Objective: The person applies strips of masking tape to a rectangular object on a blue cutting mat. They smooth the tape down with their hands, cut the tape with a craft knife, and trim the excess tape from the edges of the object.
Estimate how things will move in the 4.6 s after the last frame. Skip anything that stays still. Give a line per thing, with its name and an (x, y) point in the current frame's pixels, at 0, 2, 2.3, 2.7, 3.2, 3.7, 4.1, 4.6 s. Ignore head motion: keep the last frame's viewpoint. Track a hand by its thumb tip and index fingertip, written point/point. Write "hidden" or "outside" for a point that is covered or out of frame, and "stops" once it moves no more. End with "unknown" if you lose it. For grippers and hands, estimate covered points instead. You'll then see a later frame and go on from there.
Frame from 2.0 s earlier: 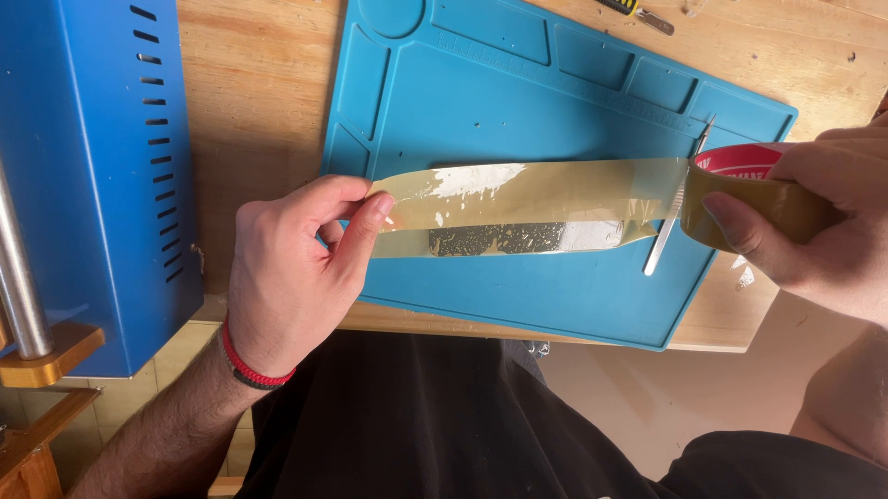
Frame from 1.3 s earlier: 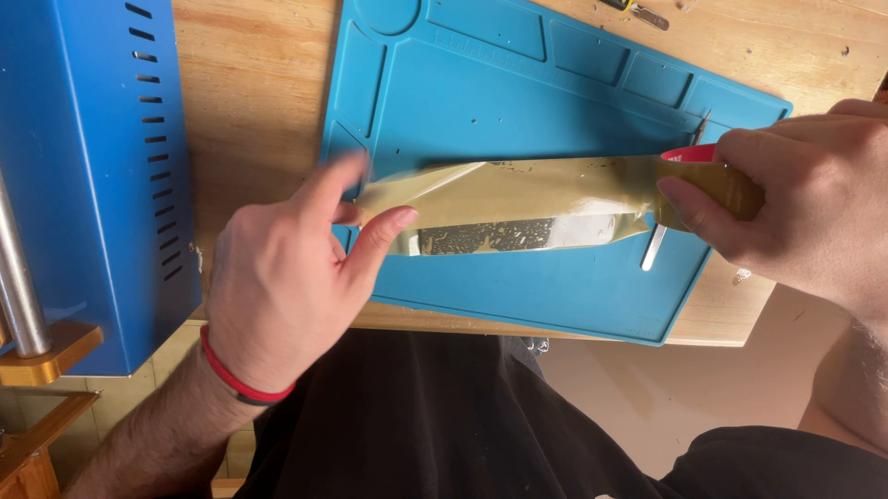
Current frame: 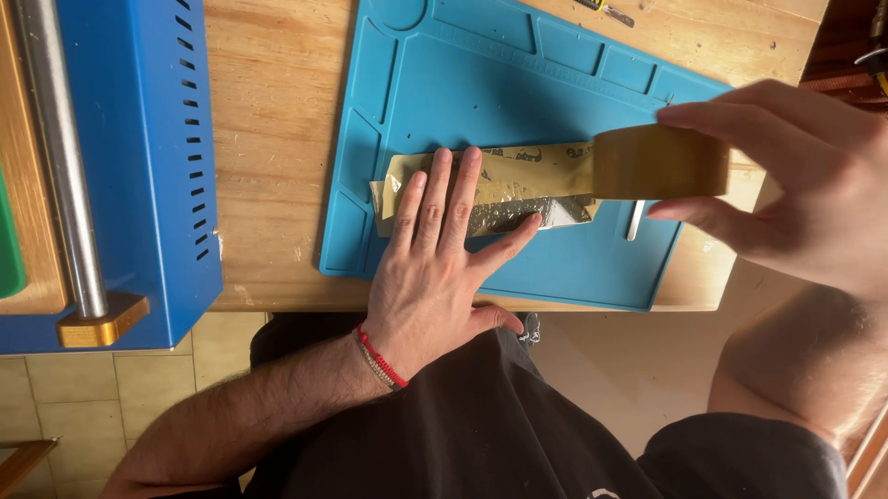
roll of brown tape: (660, 162) hidden hidden (737, 218) (696, 183) (655, 178) (664, 173) (655, 176)
black rectangular phone panel: (499, 191) (461, 194) (477, 195) (509, 196) (509, 196) (509, 196) (508, 201) (511, 207)
left hand: (536, 340)/(548, 210) (597, 317)/(582, 227) (586, 318)/(561, 238) (568, 340)/(534, 262) (521, 293)/(473, 165) (525, 299)/(483, 167) (496, 268)/(490, 184) (582, 325)/(598, 227)

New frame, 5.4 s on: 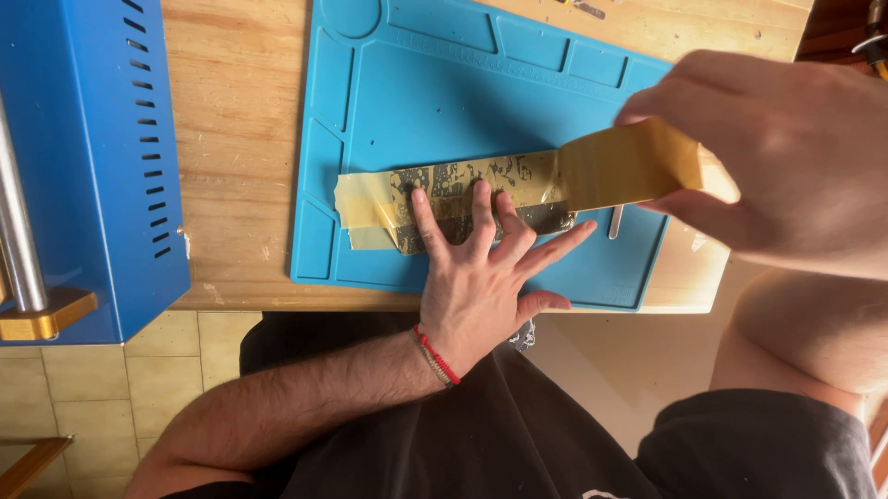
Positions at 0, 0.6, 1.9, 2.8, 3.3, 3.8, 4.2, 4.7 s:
roll of brown tape: (629, 164) (659, 160) (583, 184) (694, 177) (666, 170) (647, 172) (653, 181) (679, 178)
left hand: (573, 306)/(587, 216) (580, 311)/(572, 204) (489, 328)/(484, 217) (474, 326)/(482, 211) (470, 329)/(482, 212) (468, 331)/(484, 215) (501, 357)/(511, 220) (520, 320)/(508, 181)
right hand: (652, 189)/(626, 120) (687, 195)/(686, 117) (631, 200)/(618, 120) (729, 226)/(723, 109) (697, 221)/(689, 110) (672, 216)/(665, 122) (691, 226)/(686, 128) (713, 223)/(715, 134)

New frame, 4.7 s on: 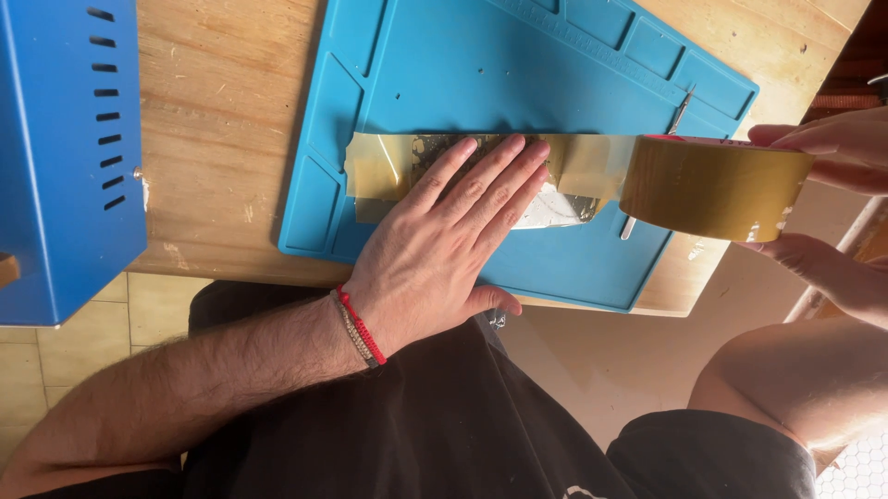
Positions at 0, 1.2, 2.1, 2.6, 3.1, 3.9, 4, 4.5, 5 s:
roll of brown tape: (715, 187) (698, 159) stops
metal scalpel: (656, 165) (656, 165) (656, 165) (656, 165) (656, 165) (656, 165) (670, 154) (726, 134) (800, 258)
left hand: (529, 315)/(547, 165) (508, 300)/(468, 157) (478, 298)/(427, 122) (462, 303)/(399, 121) (543, 237)/(552, 143) (636, 331)/(673, 155) (633, 334)/(679, 161) (632, 324)/(682, 160) (644, 321)/(691, 152)
right hand: (744, 240)/(769, 148) (684, 270)/(766, 151) (476, 263)/(561, 131) (426, 316)/(460, 152) (762, 221)/(775, 200) (655, 206)/(674, 216) (663, 203)/(679, 215) (704, 196)/(714, 225) (777, 292)/(765, 290)

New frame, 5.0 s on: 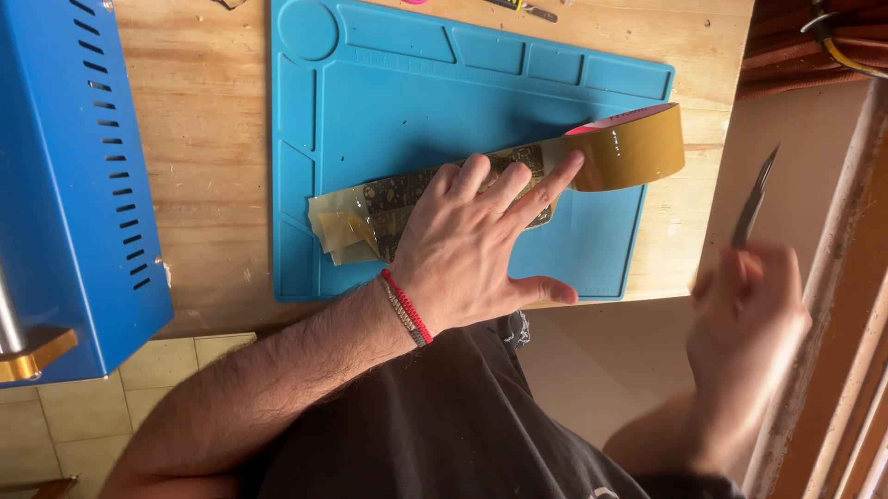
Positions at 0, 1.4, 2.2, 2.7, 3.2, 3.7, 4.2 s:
roll of brown tape: (624, 147) (645, 136) (597, 50) stops
black rectangular phone panel: (458, 201) (458, 201) (463, 201) (439, 212) (433, 198) (421, 196) (421, 201)
metal scalpel: (746, 219) (633, 282) (639, 36) (639, 36) (639, 36) (681, 31) (607, 239)
left hand: (583, 307)/(576, 154) (624, 244)/(632, 141) (452, 260)/(406, 177) (405, 228)/(382, 189) (422, 234)/(371, 155) (485, 227)/(480, 165) (528, 272)/(523, 172)
right hand: (732, 256)/(722, 257) (674, 301)/(653, 284) (695, 166)/(677, 188) (675, 212)/(655, 212) (680, 40)/(685, 37) (694, 47)/(697, 58) (617, 244)/(618, 239)

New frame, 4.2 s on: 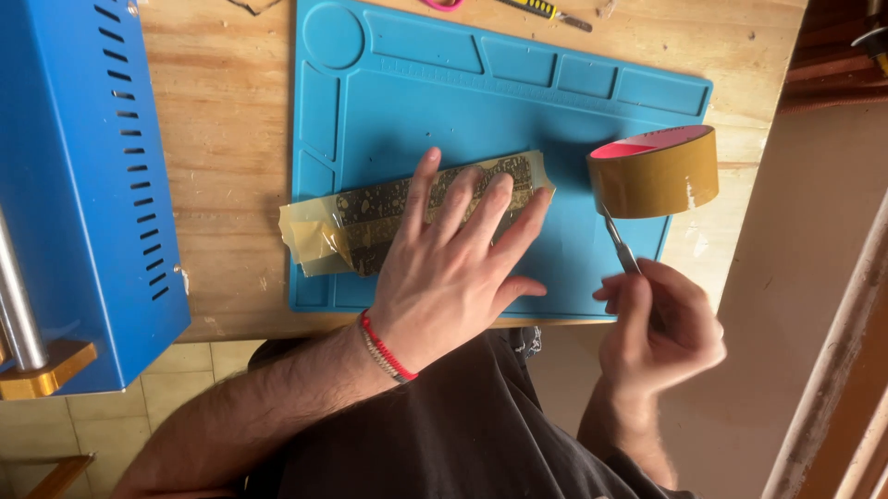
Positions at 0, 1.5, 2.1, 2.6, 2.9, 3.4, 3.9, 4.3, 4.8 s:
metal scalpel: (631, 266) (549, 184) (542, 186) (555, 222) (566, 263) (634, 226) stops
small scrap of brown tape: hidden hidden hidden hidden (545, 175) (545, 175) (540, 178) (538, 184) (596, 278)
left hand: (545, 292)/(546, 192) (538, 293)/(526, 188) (538, 291)/(525, 190) (537, 290)/(530, 185) (539, 285)/(530, 186) (511, 225)/(510, 192) (511, 237)/(512, 169) stops
right hand: (640, 267)/(641, 263) (577, 215)/(561, 191) (571, 220)/(552, 191) (586, 255)/(562, 231) (590, 286)/(577, 269) (598, 186)/(589, 174) (539, 138)/(538, 145) (565, 159)/(551, 172) (638, 300)/(624, 315)

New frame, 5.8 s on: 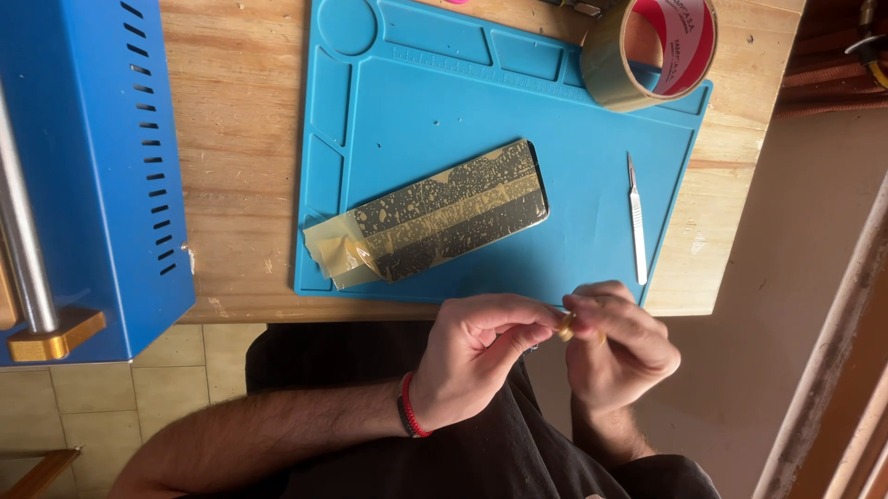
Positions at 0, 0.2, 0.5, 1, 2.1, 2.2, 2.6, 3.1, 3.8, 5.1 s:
black rectangular phone panel: (451, 209) (451, 209) (451, 209) (456, 209) (425, 191) (425, 191) (427, 197) (427, 214) stops
metal scalpel: (635, 218) (635, 218) (635, 218) (635, 218) (654, 218) (635, 225) (673, 268) (532, 200) (528, 203) (626, 158)
small scrap of brown tape: (566, 327) (565, 354) (564, 399) (703, 124) (728, 88) stops
left hand: (551, 329)/(557, 325) (561, 343)/(556, 334) (564, 385)/(493, 337) (480, 265)/(433, 159) (501, 330)/(488, 295) (535, 378)/(535, 358) (486, 229)/(487, 145) (502, 221)/(508, 156) (502, 225)/(493, 163) (513, 227)/(496, 184)
right hand: (577, 330)/(584, 316) (574, 338)/(569, 322) (558, 400)/(570, 386) (708, 146)/(719, 158) (677, 237)/(671, 230) (655, 242)/(649, 236) (671, 267)/(680, 274) (552, 222)/(541, 205) (543, 220)/(530, 210) (549, 186)/(538, 195)

